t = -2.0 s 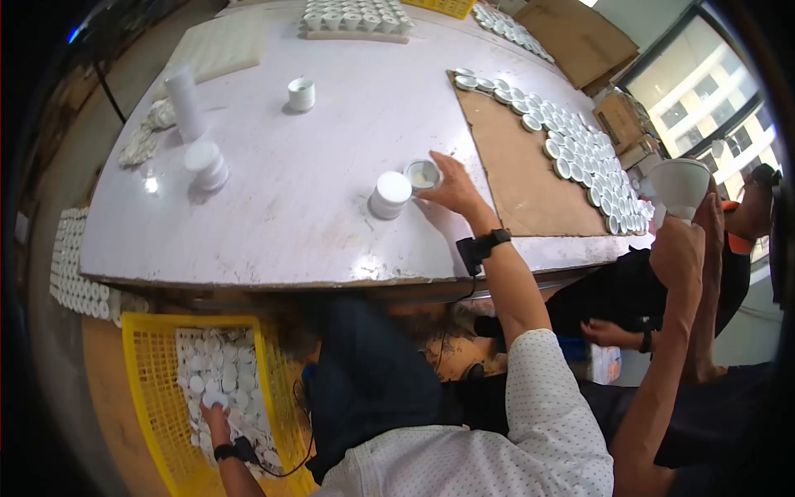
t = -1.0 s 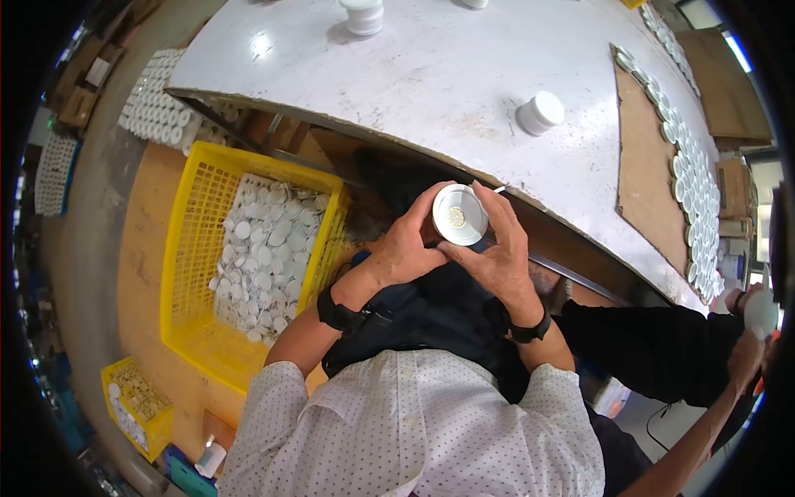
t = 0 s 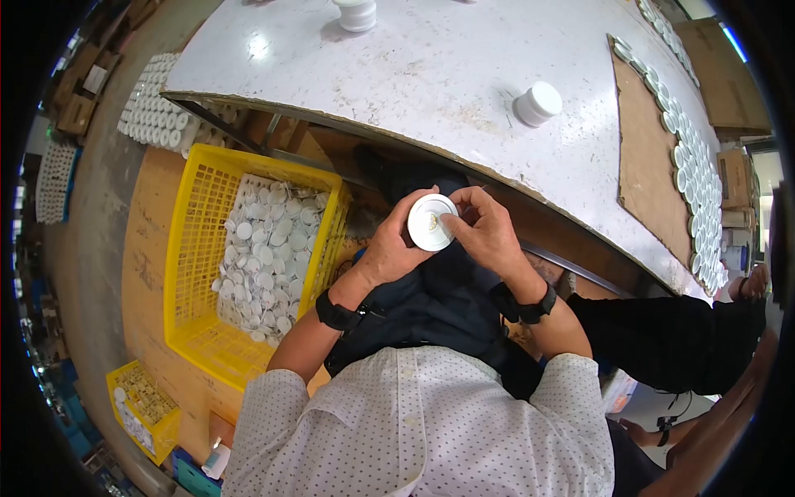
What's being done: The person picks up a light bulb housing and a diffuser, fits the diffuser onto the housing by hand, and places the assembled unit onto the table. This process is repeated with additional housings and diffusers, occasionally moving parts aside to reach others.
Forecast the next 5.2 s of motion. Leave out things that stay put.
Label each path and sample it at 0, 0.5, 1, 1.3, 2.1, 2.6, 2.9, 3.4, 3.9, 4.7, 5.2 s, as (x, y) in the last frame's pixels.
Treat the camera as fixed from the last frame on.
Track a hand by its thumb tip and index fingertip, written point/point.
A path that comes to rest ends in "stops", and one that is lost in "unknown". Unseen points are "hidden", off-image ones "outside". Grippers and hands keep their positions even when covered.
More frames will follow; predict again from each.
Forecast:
round white lamp housing with wire: (432, 222) (433, 221) (417, 226) (413, 212) (388, 192) (405, 206) (399, 211) (406, 216) (420, 208) (420, 219) (422, 226)
white diffuser disc: (545, 98) (545, 98) (545, 98) (545, 98) (545, 98) (545, 98) (548, 100) (559, 104) (514, 173) (419, 217) (424, 224)
left hand: (443, 244)/(433, 191) (442, 247)/(434, 191) (424, 257)/(425, 201) (414, 245)/(420, 189) (409, 211)/(385, 174) (424, 232)/(406, 185) (416, 236)/(400, 190) (420, 242)/(407, 195) (430, 239)/(419, 183) (428, 227)/(417, 188) (422, 231)/(420, 195)
right hand: (446, 218)/(452, 204) (445, 216)/(452, 206) (547, 146)/(543, 147) (457, 233)/(453, 225) (425, 253)/(420, 252) (568, 114)/(572, 118) (551, 98)/(555, 106) (569, 107)/(568, 116) (520, 171)/(515, 175) (425, 214)/(433, 206) (424, 219)/(445, 224)

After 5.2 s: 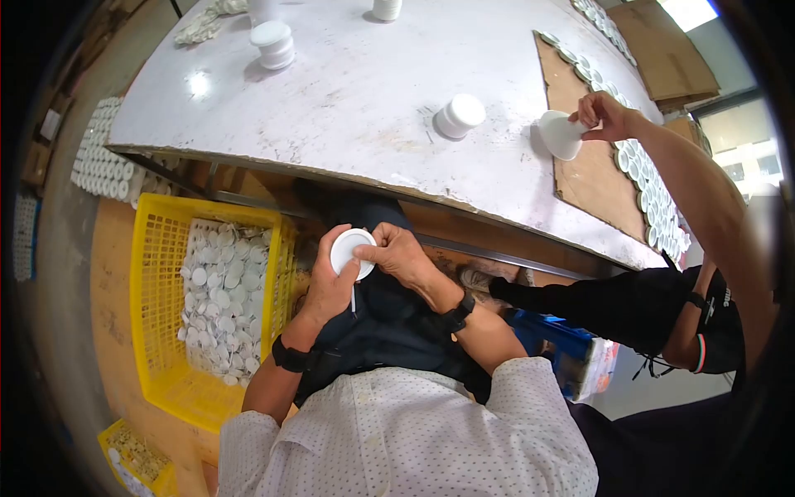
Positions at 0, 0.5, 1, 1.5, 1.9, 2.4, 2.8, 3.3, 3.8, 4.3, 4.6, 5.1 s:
round white lamp housing with wire: (354, 255) (304, 251) (226, 293) hidden hidden hidden hidden hidden hidden hidden hidden hidden
white diffuser disc: (354, 253) (304, 251) (226, 293) hidden hidden hidden hidden hidden hidden hidden hidden hidden
large white cone-shaped bulb housing: (562, 134) (562, 134) (562, 134) (562, 134) (555, 135) (530, 99) (477, 94) (364, 157) (342, 193) (343, 192) (342, 190) (276, 286)
left hand: (354, 260)/(347, 226) (299, 240)/(305, 227) (219, 284)/(220, 280) (219, 322)/(202, 313) (251, 322)/(247, 317) (274, 279)/(273, 269) (330, 248)/(330, 225) (373, 198)/(326, 144) (347, 204)/(309, 156) (349, 209)/(311, 156) (351, 214)/(298, 155) (282, 316)/(238, 279)
right hand: (354, 248)/(377, 249) (379, 238)/(382, 237) (456, 206)/(456, 209) (554, 153)/(567, 149) (569, 118)/(578, 118) (574, 113)/(563, 112) (531, 110)/(514, 107) (432, 160)/(417, 163) (401, 193)/(392, 198) (396, 190)/(383, 193) (397, 190)/(377, 194) (324, 260)/(313, 270)

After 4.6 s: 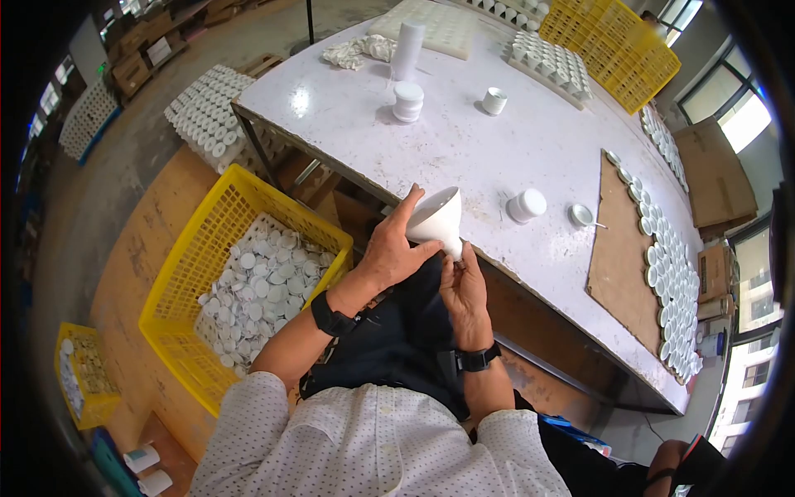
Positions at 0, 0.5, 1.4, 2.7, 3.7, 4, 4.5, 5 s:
large white cone-shaped bulb housing: (439, 222) (362, 267) (316, 272) (323, 281) (458, 83) (456, 77) (456, 54) (456, 54)
left hand: (438, 242)/(418, 186) (351, 298)/(330, 254) (305, 280)/(300, 270) (318, 277)/(325, 258) (326, 275)/(332, 273) (316, 267)/(322, 274) (318, 264)/(322, 265) (326, 292)/(330, 289)
right hand: (470, 243)/(454, 241) (394, 277)/(379, 283) (341, 283)/(342, 266) (335, 315)/(326, 258) (441, 93)/(470, 77) (453, 93)/(478, 69) (454, 83)/(461, 77) (574, 234)/(583, 231)

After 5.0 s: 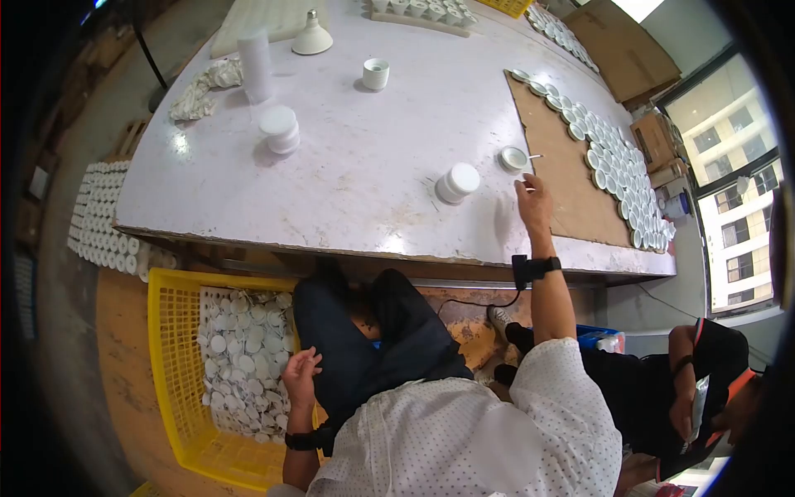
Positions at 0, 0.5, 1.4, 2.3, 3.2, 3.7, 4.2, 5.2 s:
round white lamp housing with wire: (513, 159) (510, 157) (354, 332) (363, 343) (361, 344) (359, 332) (357, 332) (355, 338)
white diffuser disc: (465, 178) (465, 178) (465, 178) (467, 173) (484, 188) (395, 304) (362, 325) (355, 337)
left hand: (309, 358)/(309, 350) (330, 365)/(326, 356) (380, 342)/(340, 313) (385, 359)/(356, 321) (385, 360)/(355, 323) (381, 349)/(353, 311) (374, 346)/(345, 310) (360, 341)/(348, 317)
right hand: (515, 183)/(522, 176) (500, 167)/(523, 138) (435, 270)/(442, 233) (479, 170)/(481, 176) (498, 188)/(488, 183) (401, 293)/(396, 294) (371, 319)/(366, 311) (356, 331)/(372, 325)

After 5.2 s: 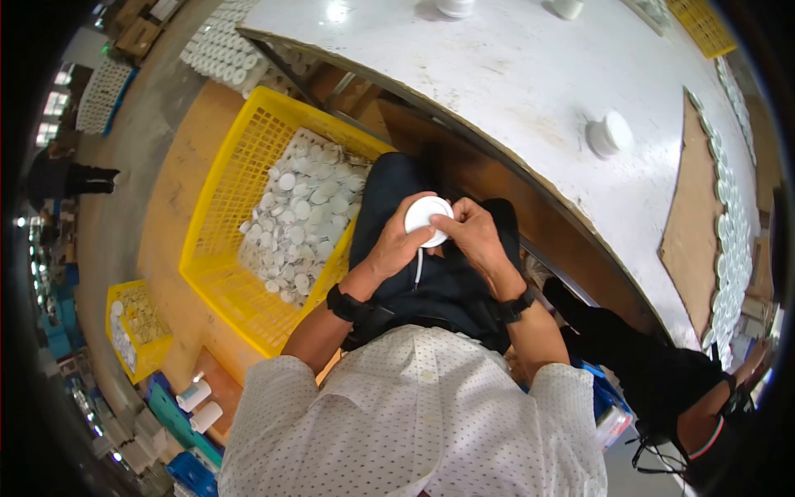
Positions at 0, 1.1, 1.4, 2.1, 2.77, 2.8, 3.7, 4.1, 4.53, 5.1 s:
round white lamp housing with wire: hidden hidden hidden (686, 181) (686, 179) (691, 186) (466, 247) (454, 244) (488, 225) (479, 218)
white diffuser disc: (617, 130) (617, 130) (617, 130) (617, 130) (617, 130) (617, 130) (617, 130) (623, 138) (588, 181) (479, 217)
left hand: (431, 228)/(434, 197) (280, 261)/(284, 263) (335, 202)/(340, 205) (401, 198)/(400, 183) (405, 204)/(403, 191) (407, 205)/(405, 191) (459, 278)/(469, 222) (448, 274)/(456, 218) (477, 260)/(486, 198) (486, 239)/(477, 192)
right hand: (433, 215)/(453, 220) (529, 212)/(528, 210) (572, 203)/(572, 204) (619, 212)/(625, 209) (671, 173)/(688, 178) (674, 177)/(691, 183) (630, 140)/(641, 150) (636, 146)/(630, 160) (593, 188)/(587, 187) (492, 215)/(489, 212)

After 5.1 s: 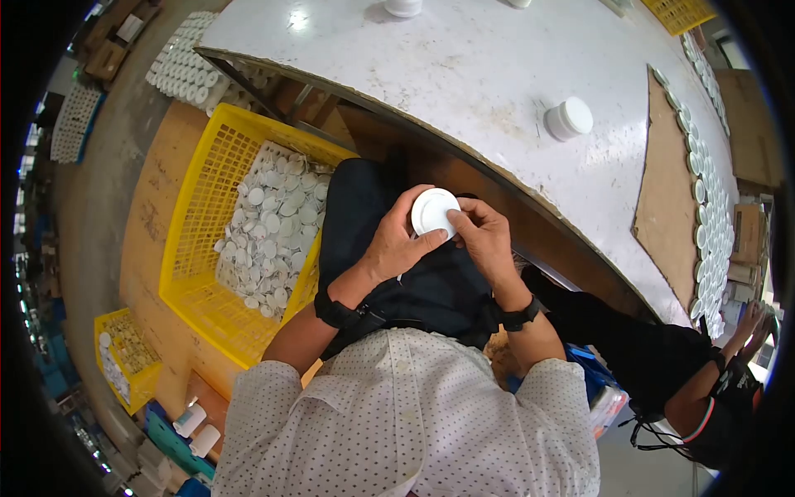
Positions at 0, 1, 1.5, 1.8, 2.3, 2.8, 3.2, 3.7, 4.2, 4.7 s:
round white lamp housing with wire: (435, 215) (384, 216) (260, 267) hidden hidden hidden hidden hidden hidden hidden
white diffuser disc: (437, 214) (391, 215) (260, 268) hidden hidden hidden hidden hidden hidden hidden
round white lamp housing with wire: hidden hidden hidden (663, 172) (646, 150) (639, 210) (463, 240) (415, 240) stops
white diffuser disc: (578, 116) (578, 116) (578, 116) (578, 116) (578, 116) (578, 116) (578, 116) (575, 121) (581, 123) (592, 145)
left hand: (446, 235)/(433, 189) (392, 207)/(385, 190) (264, 269)/(262, 258) (266, 275)/(258, 267) (292, 251)/(292, 240) (394, 222)/(400, 195) (457, 263)/(463, 206) (418, 265)/(418, 223) stops
right hand: (451, 211)/(449, 207) (449, 211)/(450, 213) (552, 200)/(550, 206) (597, 193)/(596, 194) (635, 146)/(658, 149) (619, 222)/(651, 200) (469, 263)/(472, 207) (583, 112)/(589, 127) (595, 122)/(594, 131) (606, 150)/(605, 147)

